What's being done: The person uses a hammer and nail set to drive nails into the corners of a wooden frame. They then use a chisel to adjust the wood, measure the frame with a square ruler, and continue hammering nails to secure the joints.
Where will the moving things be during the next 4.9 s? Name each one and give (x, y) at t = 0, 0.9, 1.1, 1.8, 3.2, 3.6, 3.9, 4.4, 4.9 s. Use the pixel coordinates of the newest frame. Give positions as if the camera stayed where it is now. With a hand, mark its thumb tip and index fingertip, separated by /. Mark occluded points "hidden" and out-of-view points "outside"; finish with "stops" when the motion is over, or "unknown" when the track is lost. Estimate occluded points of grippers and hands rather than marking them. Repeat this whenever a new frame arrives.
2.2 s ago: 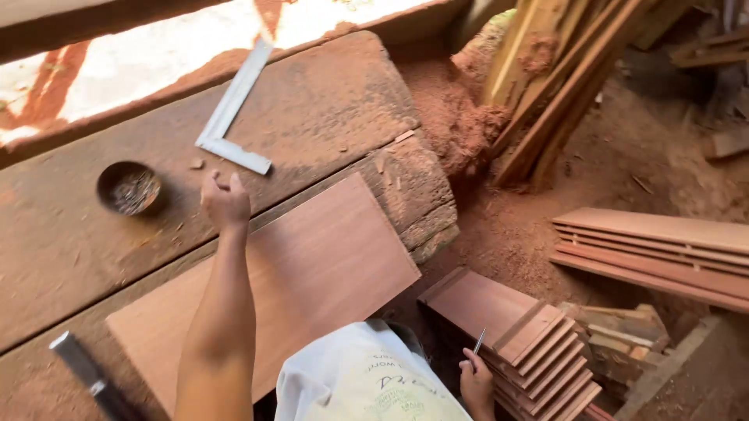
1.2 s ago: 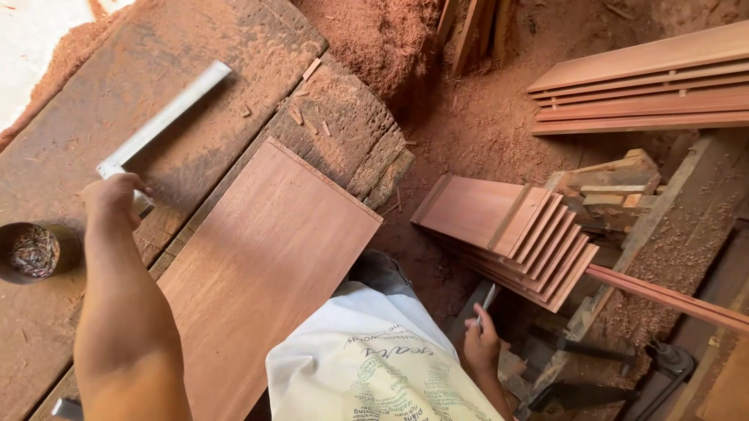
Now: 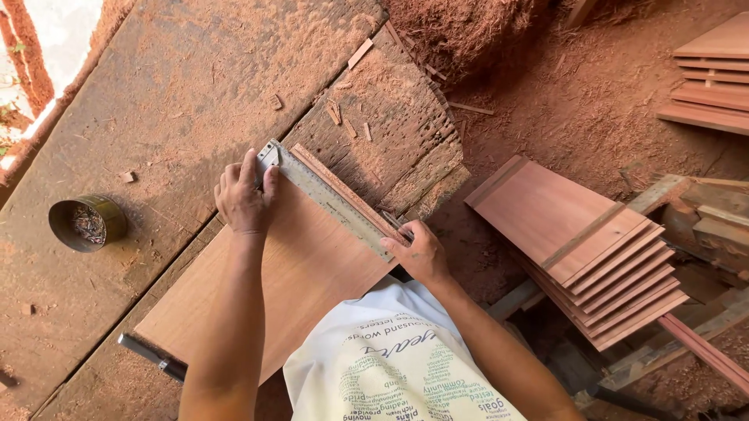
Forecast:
metal try square: (324, 196) (294, 178) (289, 183) (274, 179) (249, 146) (260, 155) (286, 178) (291, 171) (285, 175)
slim marking knife with dark grip: (397, 226) (387, 248) (383, 253) (387, 265) (396, 272) (388, 145) (400, 165) (340, 159) (302, 149)
left hand: (274, 168)/(251, 152) (302, 184)/(256, 137) (300, 187)/(257, 138) (297, 184)/(265, 129) (293, 174)/(274, 129) (297, 181)/(273, 129) (307, 189)/(278, 135) (300, 177)/(268, 129) (301, 183)/(269, 133)
right hand: (385, 242)/(405, 231) (372, 250)/(379, 241) (372, 254)/(377, 247) (375, 264)/(381, 262) (382, 272)/(385, 268) (382, 171)/(398, 139) (391, 181)/(406, 149) (340, 160)/(336, 145) (296, 150)/(297, 137)

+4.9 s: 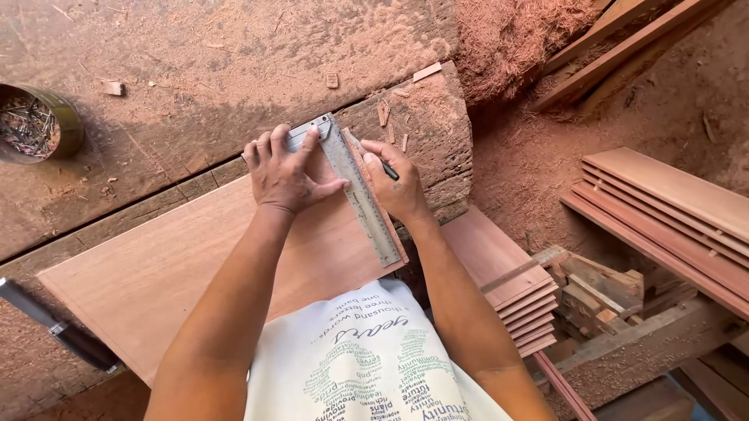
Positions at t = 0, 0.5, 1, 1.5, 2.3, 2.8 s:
metal try square: (353, 181) (352, 182) (351, 179) (344, 178) (361, 177) (456, 283)
slim marking knife with dark grip: (372, 157) (382, 186) (438, 270) (420, 223) (485, 239) (537, 294)
left hand: (346, 189)/(316, 134) (345, 189)/(313, 133) (343, 184)/(307, 132) (336, 181)/(300, 132) (338, 160)/(295, 117) (424, 264)/(394, 255)
right hand: (369, 157)/(364, 144) (376, 182)/(368, 175) (433, 269)/(430, 258) (413, 218)/(408, 209) (474, 250)/(471, 238) (505, 331)/(524, 298)

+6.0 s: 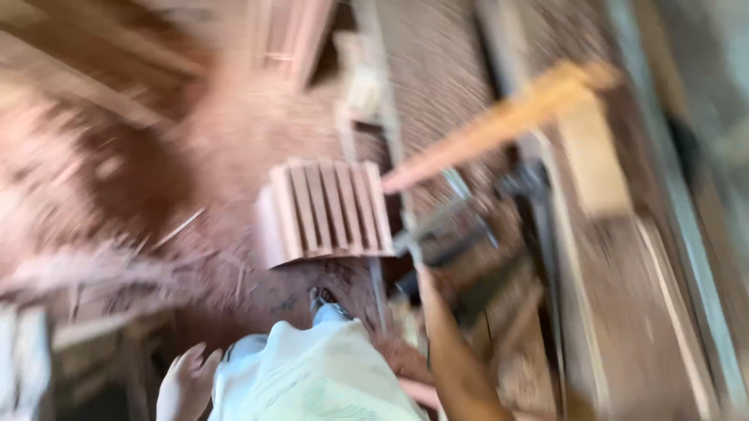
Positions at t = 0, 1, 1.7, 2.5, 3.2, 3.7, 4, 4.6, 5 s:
claw hammer: (454, 250) hidden (165, 295) (172, 253) (149, 264) (143, 266) (141, 267) (146, 262) (152, 261)
left hand: (218, 358)/(202, 350) outside unknown

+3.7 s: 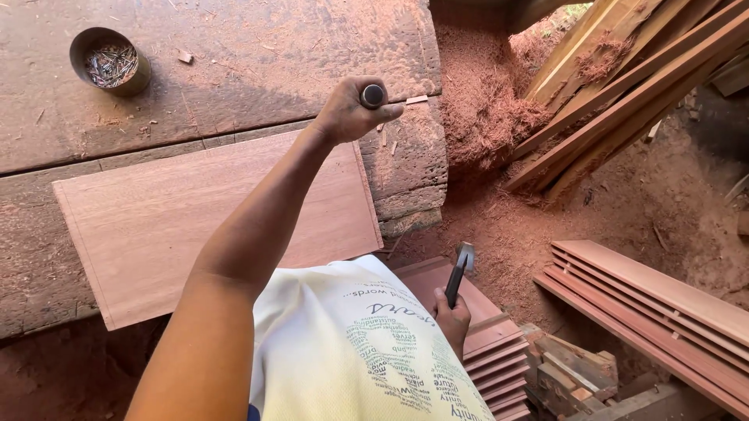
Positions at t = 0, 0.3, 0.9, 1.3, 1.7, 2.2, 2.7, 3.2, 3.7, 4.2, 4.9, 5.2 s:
dark-handled chisel: (372, 97) (374, 99) (379, 109) (377, 96) (373, 94) (380, 96) (378, 110) (368, 107) (358, 103) (348, 99) (334, 78) (358, 79)
claw hammer: (456, 278) (456, 278) (458, 278) (458, 281) (458, 280) (455, 276) (457, 255) (393, 131) (427, 114) (399, 128) (358, 228) (359, 225)
left hand: (401, 108)/(379, 109) (399, 109)/(377, 114) (397, 122)/(380, 123) (398, 112)/(380, 114) (398, 102)/(380, 105) (401, 106)/(384, 110) (400, 121)/(385, 124) (393, 127)/(377, 126) (390, 121)/(375, 118) (380, 114)/(371, 112) (356, 61)/(346, 80) (386, 78)/(371, 93)
right hand: (437, 291)/(436, 295) (438, 289)/(437, 292) (440, 291)/(438, 297) (442, 295)/(438, 301) (442, 294)/(438, 300) (438, 293)/(438, 292) (444, 272)/(445, 266) (413, 190)/(424, 156) (417, 182)/(440, 146) (404, 193)/(421, 151) (371, 267)/(369, 234) (370, 264)/(368, 233)

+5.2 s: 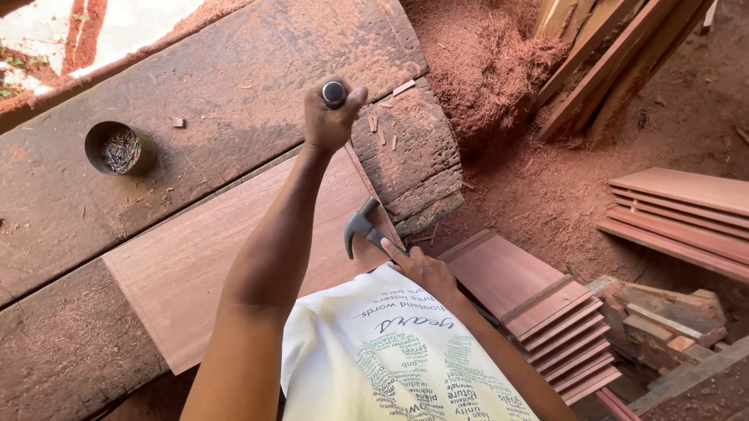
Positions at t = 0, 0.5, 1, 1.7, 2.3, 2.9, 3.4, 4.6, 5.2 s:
dark-handled chisel: (334, 95) (345, 108) (342, 117) (296, 88) (345, 79) (347, 79) (349, 97) (341, 106) (343, 113)
claw hammer: (372, 234) (370, 232) (371, 233) (368, 233) (371, 226) (371, 222) (431, 200) (403, 110) (413, 91)
left hand: (361, 87)/(350, 105) (372, 104)/(358, 116) (370, 113)/(356, 122) (314, 66)/(316, 85) (374, 70)/(359, 93) (378, 74)/(363, 95) (374, 92)/(359, 106) (373, 101)/(369, 103) (364, 104)/(360, 103)
right hand: (389, 271)/(384, 240) (388, 270)/(384, 239) (389, 270)/(385, 238) (389, 271)/(384, 237) (390, 265)/(387, 231) (389, 259)/(386, 225) (433, 243)/(446, 208) (419, 184)/(438, 133) (423, 184)/(443, 133)

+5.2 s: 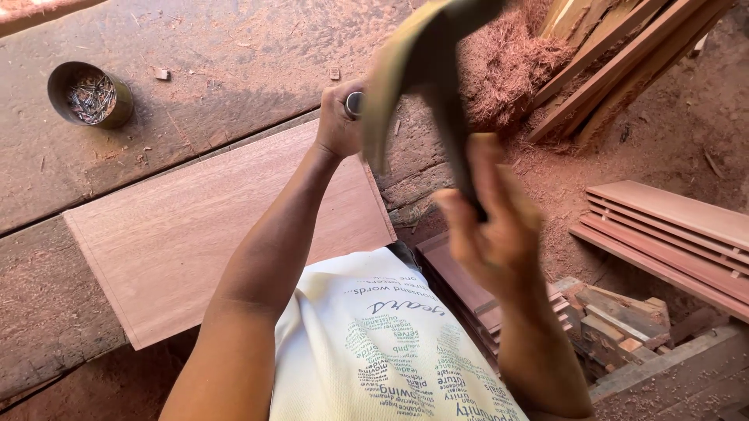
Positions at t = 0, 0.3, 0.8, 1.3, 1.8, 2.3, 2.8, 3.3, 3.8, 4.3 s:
dark-handled chisel: (355, 104) (355, 104) (356, 104) (311, 89) (351, 89) (353, 89) (361, 91) (369, 109) stops
claw hammer: (442, 94) (391, 119) (551, 139) (380, 235) (380, 238) (379, 237) (380, 234) (449, 189) (491, 153) (583, 149)
left hand: (378, 97)/(374, 95) (388, 105)/(372, 110) (381, 104)/(365, 112) (339, 73)/(336, 93) (383, 84)/(366, 103) (384, 83)/(371, 102) (389, 89)/(374, 107) (394, 104)/(376, 114) stops
right hand: (441, 190)/(471, 142) (429, 196)/(445, 155) (493, 192)/(574, 147) (393, 274)/(397, 243) (394, 275)/(395, 243) (392, 274)/(394, 242) (394, 272)/(395, 240) (446, 235)/(465, 200) (474, 213)/(512, 169) (538, 210)/(628, 185)

